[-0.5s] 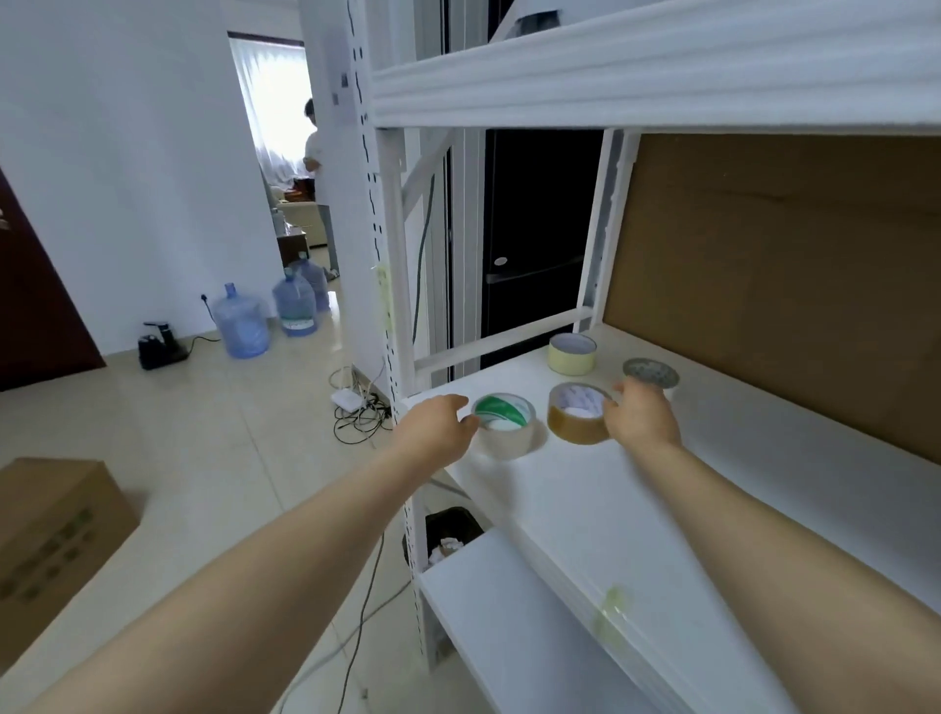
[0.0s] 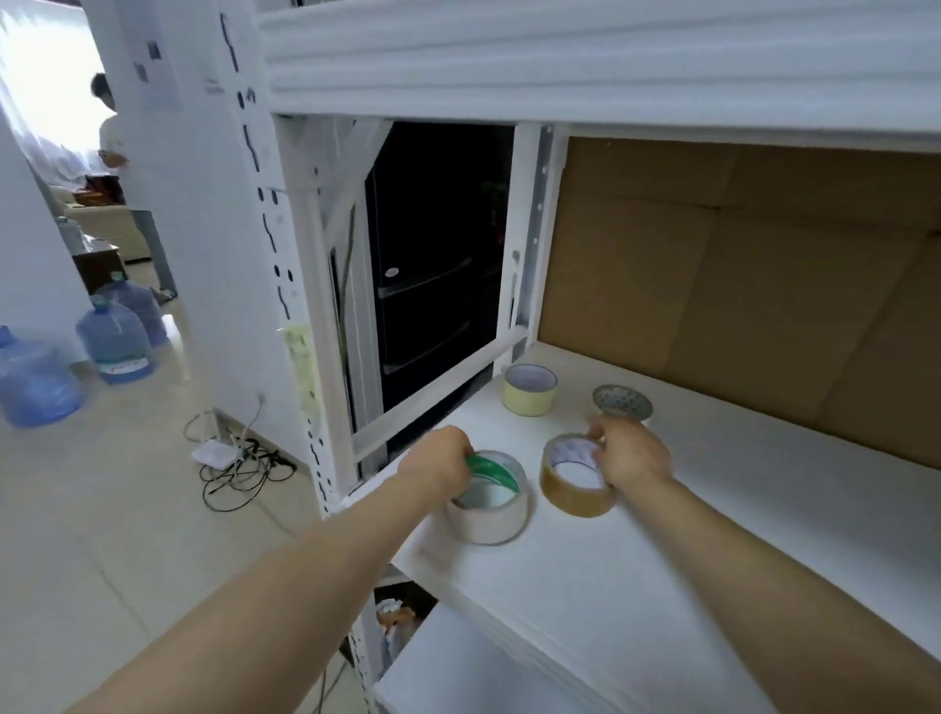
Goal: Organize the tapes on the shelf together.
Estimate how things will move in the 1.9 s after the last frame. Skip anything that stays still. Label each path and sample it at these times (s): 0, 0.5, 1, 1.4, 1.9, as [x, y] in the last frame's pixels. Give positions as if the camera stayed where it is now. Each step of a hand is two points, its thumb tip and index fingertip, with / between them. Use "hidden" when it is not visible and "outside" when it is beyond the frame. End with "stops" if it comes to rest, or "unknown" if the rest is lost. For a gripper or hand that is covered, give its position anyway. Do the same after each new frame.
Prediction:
clear tape roll with green core: [488, 498] [515, 443] [534, 451] outside outside
brown tape roll: [578, 476] [617, 465] [656, 495] outside hidden
pale yellow tape roll: [529, 389] [529, 389] [558, 390] outside outside
clear tape roll with patterned core: [622, 408] [622, 408] [680, 437] outside hidden
left hand: [458, 466]/[464, 470] [505, 395]/[513, 381] [543, 405]/[548, 407] outside outside
right hand: [597, 439]/[597, 434] [640, 429]/[647, 402] [693, 458]/[686, 448] outside unknown

